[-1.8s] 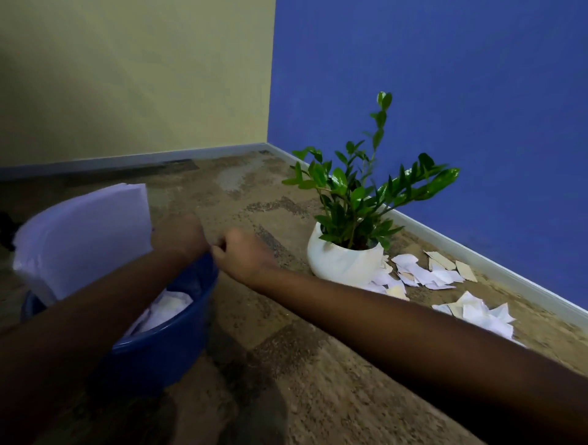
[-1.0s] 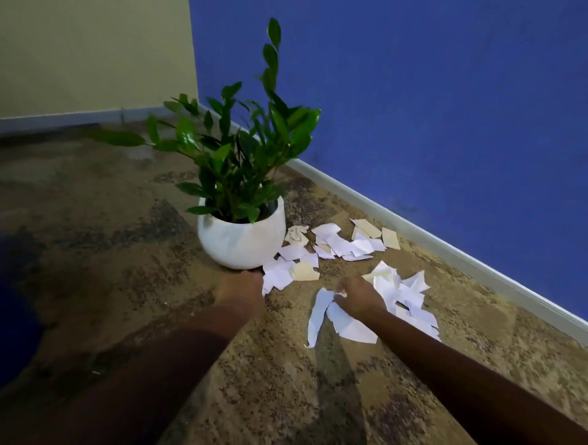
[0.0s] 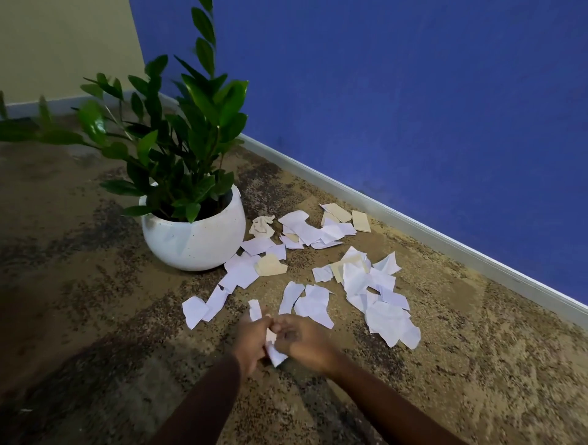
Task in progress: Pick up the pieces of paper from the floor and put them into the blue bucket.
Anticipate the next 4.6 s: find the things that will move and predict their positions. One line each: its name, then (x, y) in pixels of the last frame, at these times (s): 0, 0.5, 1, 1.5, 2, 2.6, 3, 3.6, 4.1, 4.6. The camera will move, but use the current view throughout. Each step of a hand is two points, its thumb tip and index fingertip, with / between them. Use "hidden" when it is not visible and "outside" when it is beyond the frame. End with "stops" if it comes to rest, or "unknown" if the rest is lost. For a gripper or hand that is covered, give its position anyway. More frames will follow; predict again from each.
bunch of white paper scraps: (271, 341) (251, 347) (252, 307) (216, 316) (213, 302) (166, 299) outside outside hidden hidden
white paper strip: (246, 276) (246, 276) (246, 276) (246, 276) (232, 292) (187, 295) outside outside hidden hidden
left hand: (272, 317)/(274, 313) (255, 326)/(250, 313) (267, 296)/(279, 303) (212, 309)/(214, 300) (223, 310)/(195, 297) (178, 292)/(187, 289) outside outside (47, 264)/(41, 235) (242, 311)/(235, 282)
right hand: (270, 346)/(263, 328) (302, 302)/(314, 287) (251, 318)/(249, 300) (247, 302)/(268, 284) (258, 296)/(258, 292) (194, 286)/(196, 289) outside outside (71, 261)/(54, 259) (281, 304)/(274, 300)

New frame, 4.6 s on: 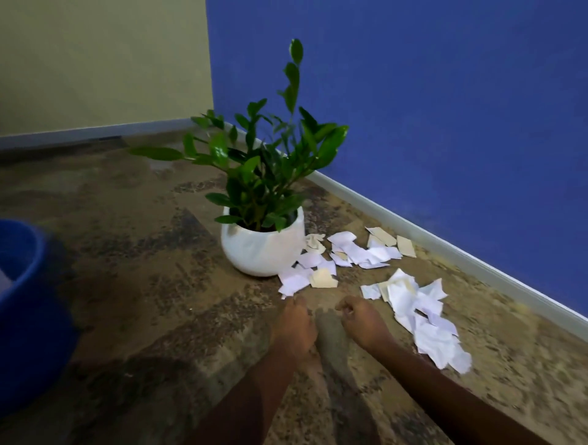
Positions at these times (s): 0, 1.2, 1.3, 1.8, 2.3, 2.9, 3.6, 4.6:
crumpled white paper piece: (441, 346) (378, 341) (371, 345) (365, 342) (358, 339) (340, 332) (163, 242) outside
torn white paper piece: (432, 314) (432, 314) (432, 314) (428, 310) (425, 318) (419, 324) (202, 271) outside
left hand: (312, 315)/(304, 289) (382, 339)/(372, 325) (368, 340)/(362, 325) (360, 336)/(369, 329) (353, 331)/(360, 324) (336, 323)/(344, 319) (168, 228)/(161, 188) outside
right hand: (344, 314)/(336, 310) (373, 355)/(375, 312) (378, 348)/(373, 311) (408, 327)/(416, 311) (418, 324)/(422, 310) (409, 334)/(420, 325) (200, 268)/(220, 251) outside

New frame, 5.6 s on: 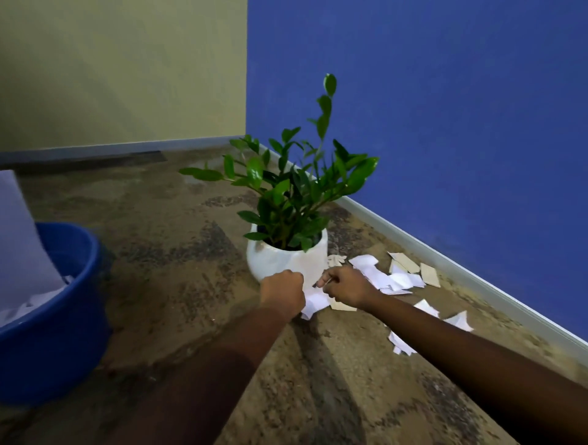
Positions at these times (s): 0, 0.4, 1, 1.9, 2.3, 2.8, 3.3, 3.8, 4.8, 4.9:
beige card with white scrap: hidden hidden (399, 325) (380, 331) (380, 340) (384, 332) (373, 334) (355, 327) (286, 303) (262, 295)
creased white paper scraps: (458, 321) (458, 321) (458, 321) (458, 321) (458, 321) (458, 321) (454, 329) (432, 325) (325, 313) (302, 308)
left hand: (299, 286)/(295, 280) (348, 326)/(341, 318) (399, 340)/(391, 320) (375, 331)/(371, 314) (377, 338)/(364, 318) (394, 322)/(394, 327) (376, 336)/(367, 317) (359, 326)/(343, 314) (279, 303)/(277, 291) (254, 292)/(256, 280)
right hand: (326, 286)/(317, 288) (394, 328)/(390, 322) (398, 323)/(407, 317) (419, 330)/(420, 317) (435, 339)/(435, 325) (391, 341)/(382, 328) (455, 333)/(447, 304) (430, 323)/(432, 331) (330, 305)/(329, 302) (306, 298)/(303, 296)

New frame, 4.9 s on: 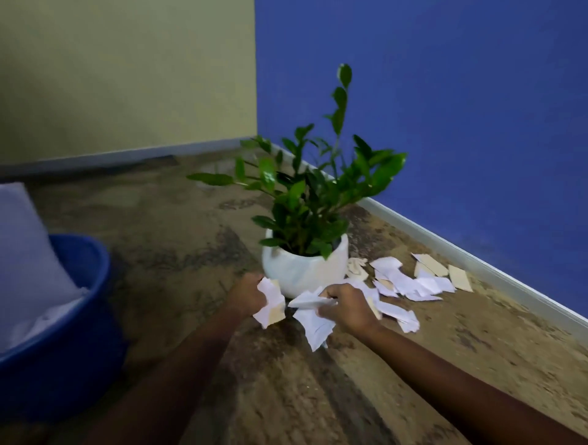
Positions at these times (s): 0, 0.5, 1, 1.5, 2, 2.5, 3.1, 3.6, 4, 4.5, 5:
beige card with white scrap: (270, 303) (80, 213) outside hidden hidden hidden hidden hidden hidden hidden hidden
creased white paper scraps: (313, 316) (141, 255) (54, 296) (40, 313) (40, 313) hidden hidden hidden hidden hidden hidden
bunch of white paper strips: (328, 307) (328, 307) (328, 307) (328, 307) (328, 306) (328, 306) (318, 316) (311, 330) (313, 337) (330, 326) (305, 326)
torn beige paper piece: (359, 305) (359, 305) (359, 305) (359, 305) (359, 305) (359, 305) (359, 305) (359, 305) (355, 307) (348, 341) (338, 336)
left hand: (261, 300)/(263, 287) (75, 216)/(77, 201) outside (106, 235)/(111, 226) (258, 280)/(258, 278) (307, 327)/(301, 298) (313, 316)/(308, 313) (317, 337)/(315, 322) (324, 341)/(317, 330) (342, 319)/(340, 323) (320, 343)/(309, 341)
right hand: (317, 306)/(314, 304) (136, 249)/(135, 247) (37, 274)/(38, 249) (123, 259)/(114, 250) (300, 312)/(290, 320) (328, 313)/(336, 290) (323, 316)/(323, 313) (333, 331)/(322, 300) (352, 320)/(364, 301) (357, 336)/(349, 317) (340, 338)/(326, 323)

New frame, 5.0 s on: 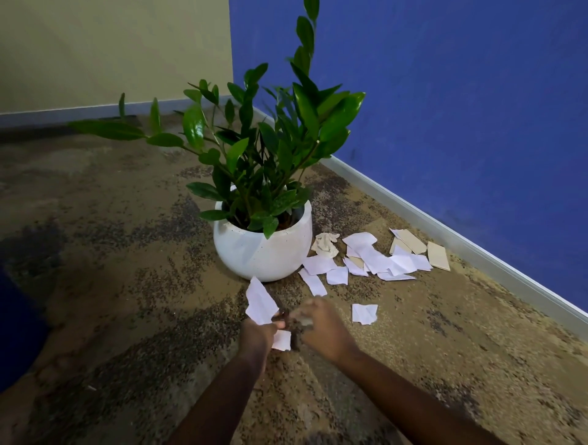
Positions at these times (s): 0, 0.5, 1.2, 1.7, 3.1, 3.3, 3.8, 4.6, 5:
bunch of white paper strips: (266, 312) (262, 316) (245, 320) (149, 292) outside hidden hidden hidden hidden
torn beige paper piece: (301, 323) (320, 322) (364, 323) (208, 308) outside outside outside hidden hidden
left hand: (281, 331)/(270, 327) (269, 322)/(283, 327) (251, 323)/(247, 328) (156, 293)/(156, 292) outside outside (228, 291)/(224, 267) (295, 307)/(282, 283) (294, 302)/(282, 286)
right hand: (302, 326)/(289, 308) (321, 316)/(315, 300) (359, 319)/(366, 315) (195, 306)/(198, 295) outside outside (238, 287)/(236, 284) (312, 283)/(326, 265) (308, 282)/(333, 259)

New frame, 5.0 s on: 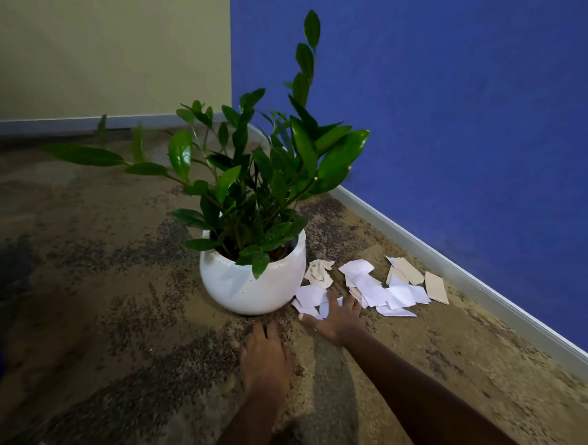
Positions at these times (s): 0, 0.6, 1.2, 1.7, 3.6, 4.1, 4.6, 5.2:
small white paper scraps: (308, 310) (311, 313) (292, 339) (282, 343) outside outside outside hidden
crumpled beige paper: (319, 273) (319, 273) (319, 273) (321, 268) outside outside outside hidden
left hand: (284, 339)/(272, 320) (289, 331)/(281, 319) (285, 351)/(285, 332) (275, 351)/(275, 326) unknown
right hand: (300, 315)/(327, 289) (323, 313)/(320, 305) (310, 338)/(297, 339) (296, 313)/(304, 267) outside outside (251, 315)/(239, 319) (381, 324)/(385, 300)

